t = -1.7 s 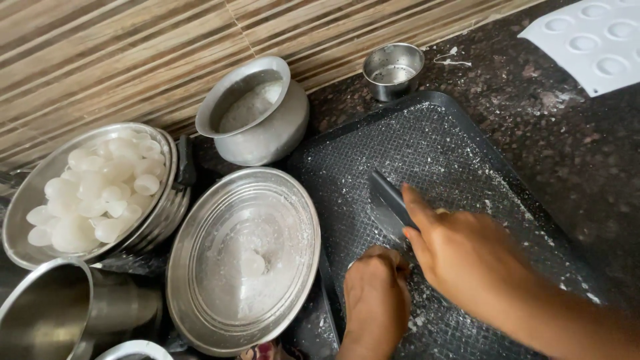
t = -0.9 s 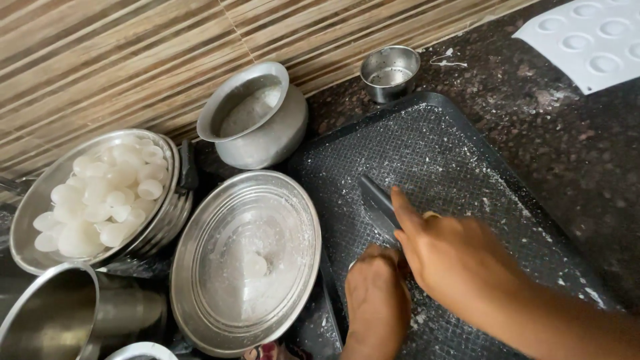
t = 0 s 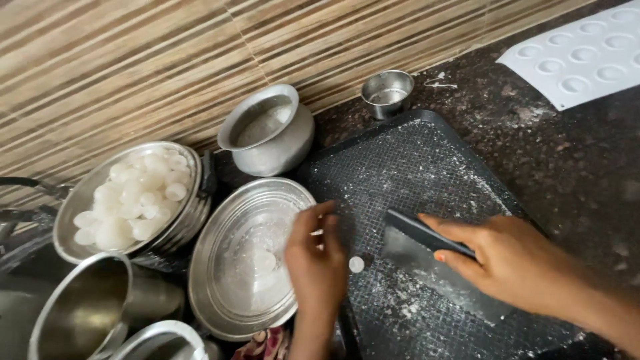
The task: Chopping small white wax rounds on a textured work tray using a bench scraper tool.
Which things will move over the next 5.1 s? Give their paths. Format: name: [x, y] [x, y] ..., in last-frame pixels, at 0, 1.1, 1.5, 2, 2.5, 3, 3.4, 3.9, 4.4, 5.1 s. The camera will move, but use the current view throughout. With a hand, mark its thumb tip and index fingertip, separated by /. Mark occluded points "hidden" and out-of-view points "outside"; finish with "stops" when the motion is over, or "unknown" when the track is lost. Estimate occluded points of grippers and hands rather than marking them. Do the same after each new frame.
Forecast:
steel bench scraper with black handle: [445, 262] [471, 245] [431, 249] [426, 240] [412, 226] [425, 229] [428, 244] stops
small white wax round: [356, 264] [392, 264] [396, 268] [399, 267] stops
left hand: [331, 220]/[331, 210] [391, 272]/[394, 256] [399, 270]/[396, 262] [398, 271]/[396, 264] [393, 270]/[396, 266] [403, 274]/[397, 266] [403, 274]/[397, 267] stops
right hand: [443, 258]/[429, 218] [477, 240]/[483, 196] [429, 245]/[447, 206] [418, 231]/[437, 192] [403, 222]/[414, 183] [419, 219]/[430, 180] [424, 235]/[442, 195] [419, 236]/[435, 196] [435, 235]/[449, 194] [428, 237]/[442, 194]

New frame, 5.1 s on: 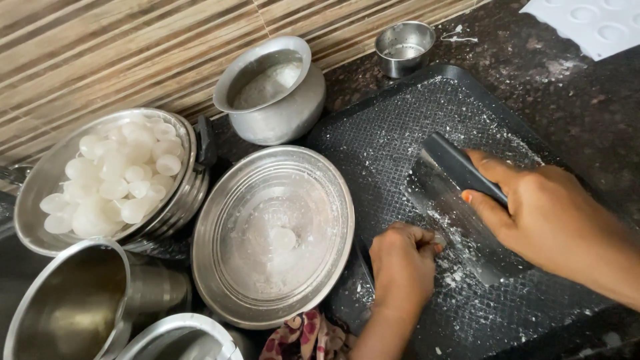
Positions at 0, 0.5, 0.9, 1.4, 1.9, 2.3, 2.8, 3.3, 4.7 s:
steel bench scraper with black handle: [467, 205] [450, 194] [427, 191] [462, 171] [465, 200] [432, 194] [447, 197] [455, 196] [418, 193]
right hand: [468, 202]/[478, 154] [450, 190]/[459, 147] [426, 188]/[431, 147] [470, 162]/[472, 122] [470, 191]/[477, 145] [442, 192]/[443, 150] [448, 195]/[454, 151] [455, 192]/[458, 147] [426, 201]/[423, 158]

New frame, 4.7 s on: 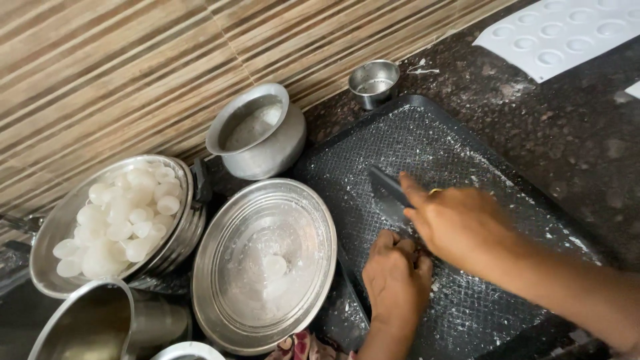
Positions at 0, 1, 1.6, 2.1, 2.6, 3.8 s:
steel bench scraper with black handle: [400, 208] [449, 238] [448, 241] [484, 317] [480, 324] [451, 273]
small white wax round: hidden [385, 240] [366, 226] [368, 224] [380, 227] [379, 224]
left hand: [421, 256]/[414, 252] [399, 246]/[386, 238] [374, 233]/[365, 224] [371, 226]/[368, 219] [385, 230]/[381, 223] [384, 230]/[381, 223]
right hand: [407, 216]/[402, 176] [448, 223]/[441, 185] [444, 232]/[429, 200] [520, 359]/[495, 342] outside/[469, 351] [474, 317]/[437, 287]

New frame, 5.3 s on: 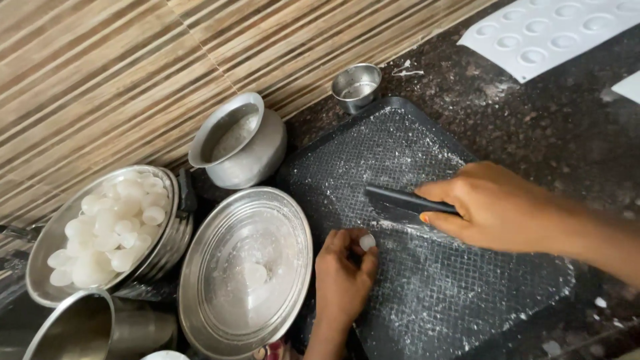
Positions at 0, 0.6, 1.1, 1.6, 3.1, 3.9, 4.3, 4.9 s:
steel bench scraper with black handle: [420, 210] [423, 226] [426, 228] [402, 219] [407, 220] [378, 210] [393, 209] [380, 209]
small white wax round: [367, 242] [398, 261] [403, 257] [402, 253] [402, 255] [402, 256] [402, 256] [405, 261]
left hand: [372, 252]/[366, 239] [409, 275]/[397, 253] [406, 265]/[399, 257] [403, 259]/[398, 252] [403, 261]/[393, 261] [400, 265]/[396, 260] [400, 261]/[395, 253] [407, 268]/[401, 264]
right hand: [435, 225]/[421, 212] [419, 216]/[408, 185] [419, 220]/[421, 185] [399, 215]/[400, 183] [400, 213]/[400, 179] [382, 217]/[381, 186] [382, 191]/[385, 169] [375, 199]/[373, 170]

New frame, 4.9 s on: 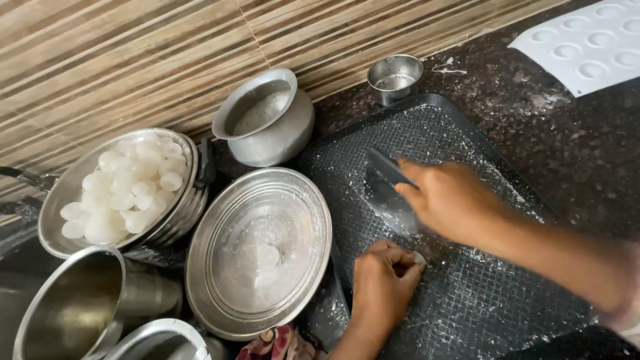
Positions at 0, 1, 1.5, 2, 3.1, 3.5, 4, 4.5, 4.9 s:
steel bench scraper with black handle: [402, 202] [399, 212] [384, 209] [371, 202] [443, 215] [444, 216] [440, 221] [436, 219] [410, 211]
left hand: [420, 265]/[413, 260] [412, 263]/[409, 257] [405, 262]/[404, 257] [404, 261]/[405, 256] [426, 265]/[411, 241] [423, 265]/[423, 252] [416, 261]/[418, 257] stops
right hand: [399, 191]/[400, 161] [409, 229]/[407, 186] [413, 242]/[395, 189] [405, 233]/[384, 183] [441, 205]/[444, 171] [440, 207]/[446, 175] [438, 215]/[442, 180] [438, 218]/[437, 180] [416, 227]/[413, 188]

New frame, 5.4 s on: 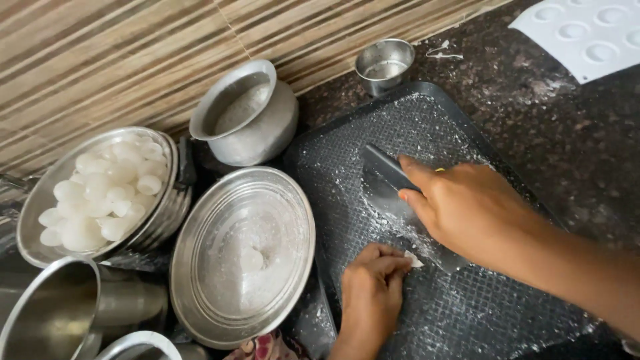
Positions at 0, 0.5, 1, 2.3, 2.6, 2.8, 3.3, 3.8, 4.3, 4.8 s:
steel bench scraper with black handle: [408, 205] [386, 210] [404, 205] [384, 209] [369, 206] [375, 193] [419, 214] [423, 235] [425, 242] [447, 224]
left hand: [402, 265]/[406, 257] [400, 264]/[401, 257] [401, 262]/[400, 256] [394, 262]/[391, 259] [394, 260]/[390, 259] [399, 261]/[392, 256] [374, 242]/[378, 231] [333, 253]/[331, 245] [328, 255]/[330, 244] [262, 272]/[244, 248]
right hand: [397, 198]/[398, 158] [391, 225]/[388, 184] [392, 195]/[394, 160] [390, 220]/[388, 181] [377, 222]/[378, 178] [381, 199]/[384, 167] [414, 212]/[417, 160] [417, 228]/[404, 188] [415, 235]/[401, 192] [445, 229]/[439, 181]

